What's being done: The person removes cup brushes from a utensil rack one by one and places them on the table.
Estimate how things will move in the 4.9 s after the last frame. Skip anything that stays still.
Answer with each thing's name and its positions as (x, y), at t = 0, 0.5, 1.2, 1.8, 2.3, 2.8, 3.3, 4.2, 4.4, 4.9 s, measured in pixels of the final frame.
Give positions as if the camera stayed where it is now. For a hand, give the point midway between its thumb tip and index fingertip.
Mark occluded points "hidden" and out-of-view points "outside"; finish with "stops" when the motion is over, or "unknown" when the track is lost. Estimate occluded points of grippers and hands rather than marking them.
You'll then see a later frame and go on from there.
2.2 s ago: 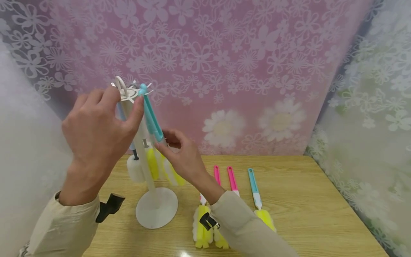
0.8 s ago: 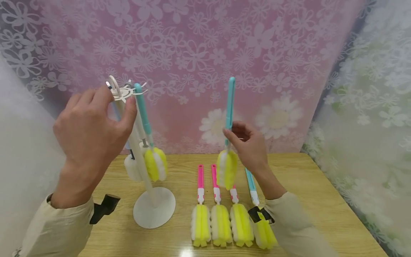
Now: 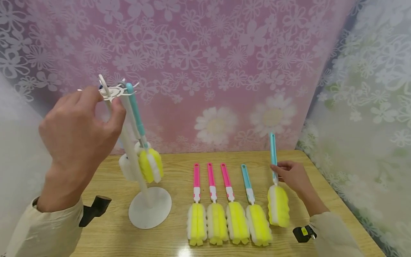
teal-handled yellow sponge brush: (275, 181) (274, 198) (269, 200) stops
teal-handled yellow sponge brush: (143, 139) (143, 139) (143, 139) (143, 139) (143, 139) (143, 139) (143, 139) (143, 139) (143, 139) (138, 150)
left hand: (111, 105) (111, 104) (109, 104) (109, 102) (106, 103) (102, 100) (99, 104) (114, 103) (117, 100) (114, 98)
right hand: (276, 165) (273, 184) (269, 188) (268, 190) (271, 178) (262, 164) (239, 159) (179, 151) (163, 149) (146, 148)

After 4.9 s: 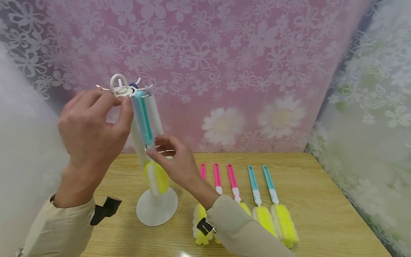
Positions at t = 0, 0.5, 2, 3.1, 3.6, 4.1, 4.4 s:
teal-handled yellow sponge brush: (151, 148) (150, 147) (268, 135) (303, 182) (293, 198) (291, 200) (290, 200)
right hand: (156, 147) (155, 147) (273, 133) (303, 173) (293, 188) (291, 191) (290, 192)

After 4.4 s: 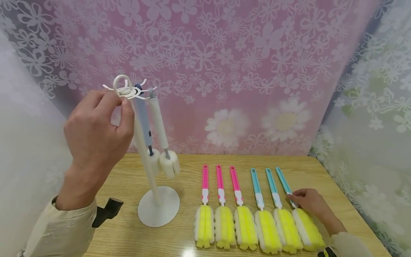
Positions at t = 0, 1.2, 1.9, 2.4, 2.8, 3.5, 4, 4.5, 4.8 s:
white-handled white sponge brush: (162, 136) (162, 136) (162, 136) (162, 136) (162, 136) (158, 144) (157, 144) (176, 140) (201, 137)
right hand: (294, 196) (298, 183) (277, 171) (234, 159) (192, 152) (158, 150) (158, 151) (177, 147) (203, 142)

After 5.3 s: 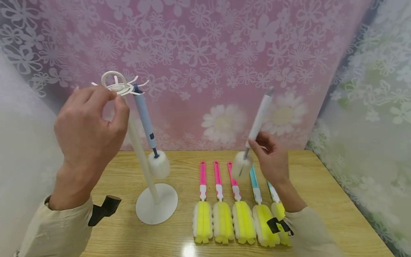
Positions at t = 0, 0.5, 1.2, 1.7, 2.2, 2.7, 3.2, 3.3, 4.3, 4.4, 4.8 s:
white-handled white sponge brush: (254, 134) (325, 149) (321, 178) (315, 189) (307, 195) stops
left hand: (121, 100) (121, 99) (120, 99) (120, 100) (120, 99) (120, 99) (121, 98) (121, 97) (112, 98) (112, 99) (113, 101)
right hand: (256, 139) (324, 154) (324, 174) (316, 181) (308, 187) (308, 188) (310, 189) (310, 188) (302, 174) (299, 173) (284, 164)

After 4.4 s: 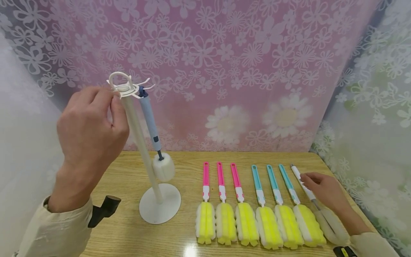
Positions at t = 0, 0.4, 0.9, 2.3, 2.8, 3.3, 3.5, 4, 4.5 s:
blue-handled white sponge brush: (155, 138) (155, 138) (155, 138) (155, 138) (153, 139) (156, 138) (161, 136) (185, 135) (193, 154)
left hand: (120, 99) (120, 101) (134, 102) stops
right hand: (304, 175) (288, 166) (258, 157) (165, 142) (158, 143) (161, 143) (166, 141) (187, 141) (196, 157)

